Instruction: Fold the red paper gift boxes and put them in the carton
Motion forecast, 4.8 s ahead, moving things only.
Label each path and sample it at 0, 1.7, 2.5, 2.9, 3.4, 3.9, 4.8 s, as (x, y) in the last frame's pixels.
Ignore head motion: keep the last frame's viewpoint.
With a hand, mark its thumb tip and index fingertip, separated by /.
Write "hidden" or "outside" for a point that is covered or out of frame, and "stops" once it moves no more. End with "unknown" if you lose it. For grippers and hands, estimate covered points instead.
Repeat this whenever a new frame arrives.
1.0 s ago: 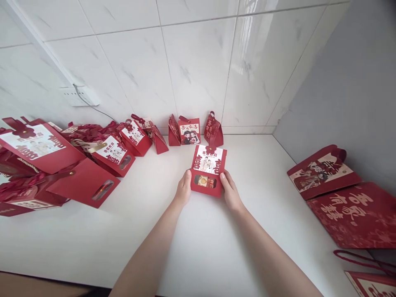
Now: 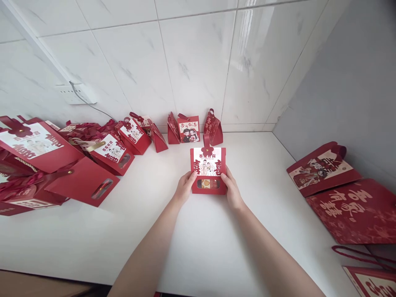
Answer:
left hand: (196, 172)/(203, 170) (192, 170)/(197, 168) (192, 171)/(198, 167) (194, 172)/(197, 169) (195, 172)/(197, 170) (194, 172)/(197, 170) (206, 185)/(199, 169)

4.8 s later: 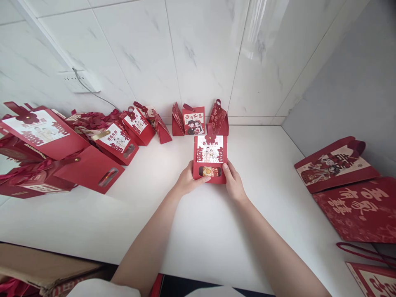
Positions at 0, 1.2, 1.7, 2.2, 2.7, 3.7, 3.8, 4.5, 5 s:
red triangular gift box with white card and window: (210, 158) (207, 158) (210, 158) (211, 158) (211, 158) (206, 160) (206, 159) (210, 153) (205, 152)
left hand: (209, 177)/(203, 161) (185, 157)/(193, 152) (201, 166)/(199, 152) (191, 162)/(196, 154) (194, 164)/(197, 154) (195, 162)/(193, 159) (197, 163)/(196, 158) (199, 165)/(197, 155) (202, 166)/(195, 152)
right hand: (226, 164)/(222, 155) (214, 176)/(221, 155) (225, 167)/(217, 165) (222, 168)/(217, 164) (223, 168)/(217, 166) (217, 171)/(215, 163) (216, 172)/(214, 166) (222, 173)/(213, 163) (218, 174)/(216, 164)

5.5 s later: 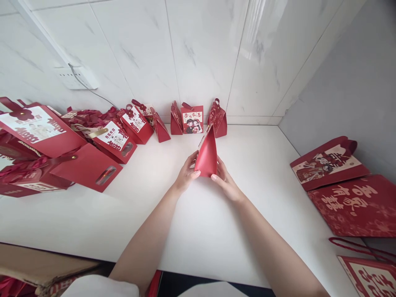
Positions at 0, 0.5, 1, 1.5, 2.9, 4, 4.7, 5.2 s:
red triangular gift box with white card and window: (206, 154) (207, 155) (208, 153) (212, 146) (206, 172) (209, 177) stops
left hand: (200, 171)/(200, 152) (199, 170)/(201, 153) (198, 168)/(201, 153) (203, 166)/(204, 155) (198, 166)/(191, 147) (205, 172)/(207, 166) stops

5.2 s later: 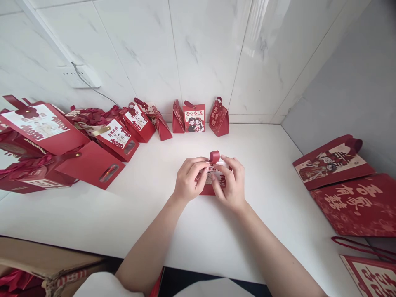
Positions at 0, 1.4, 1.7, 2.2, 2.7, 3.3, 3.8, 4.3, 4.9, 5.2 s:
red triangular gift box with white card and window: (211, 176) (208, 180) (207, 182) (207, 182) (207, 182) (206, 183) (206, 183) (204, 182) (209, 182) (209, 182)
right hand: (214, 176)/(215, 167) (216, 178)/(221, 168) (215, 187)/(217, 180) (217, 187)/(215, 179) (213, 186)/(212, 179) (217, 178)/(214, 173) (216, 177)/(213, 173) (212, 179)/(210, 177) (220, 171)/(222, 162) (216, 171)/(220, 165)

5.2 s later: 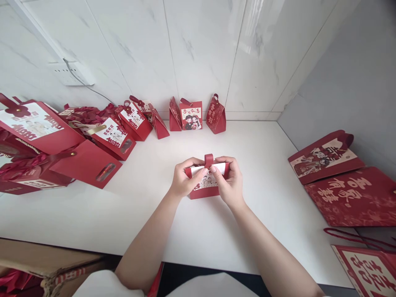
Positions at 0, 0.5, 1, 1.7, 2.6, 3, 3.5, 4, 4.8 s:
red triangular gift box with white card and window: (206, 179) (206, 179) (206, 179) (206, 153) (207, 151) (207, 150) (208, 151) (206, 162) (211, 162)
left hand: (207, 170)/(207, 167) (207, 169)/(206, 169) (206, 168)/(204, 166) (194, 156)/(196, 153) (193, 156)/(196, 152) (193, 155)/(196, 148) (193, 155)/(199, 151) (196, 160)/(186, 143) (208, 172)/(191, 145)
right hand: (213, 168)/(217, 162) (215, 169)/(216, 166) (213, 169)/(215, 166) (214, 161)/(216, 152) (220, 159)/(222, 146) (224, 157)/(220, 147) (226, 156)/(218, 148) (223, 162)/(232, 146) (220, 165)/(233, 145)

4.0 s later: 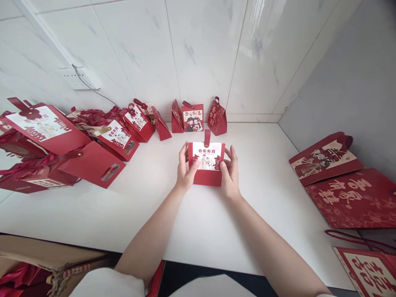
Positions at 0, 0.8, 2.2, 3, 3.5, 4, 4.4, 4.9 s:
red triangular gift box with white card and window: (207, 163) (212, 162) (209, 152) (207, 154) (209, 152) (209, 148) (204, 148) (203, 153)
left hand: (198, 160)/(188, 144) (208, 172)/(192, 146) (201, 163)/(204, 149) (200, 164)/(195, 148) (200, 164)/(202, 150) (198, 160)/(207, 153) (197, 160)/(195, 147) (191, 159)/(191, 159)
right hand: (224, 163)/(232, 147) (221, 165)/(233, 146) (213, 167)/(221, 149) (210, 167)/(214, 153) (214, 165)/(215, 150) (215, 165)/(215, 151) (209, 170)/(214, 153) (201, 181)/(211, 159)

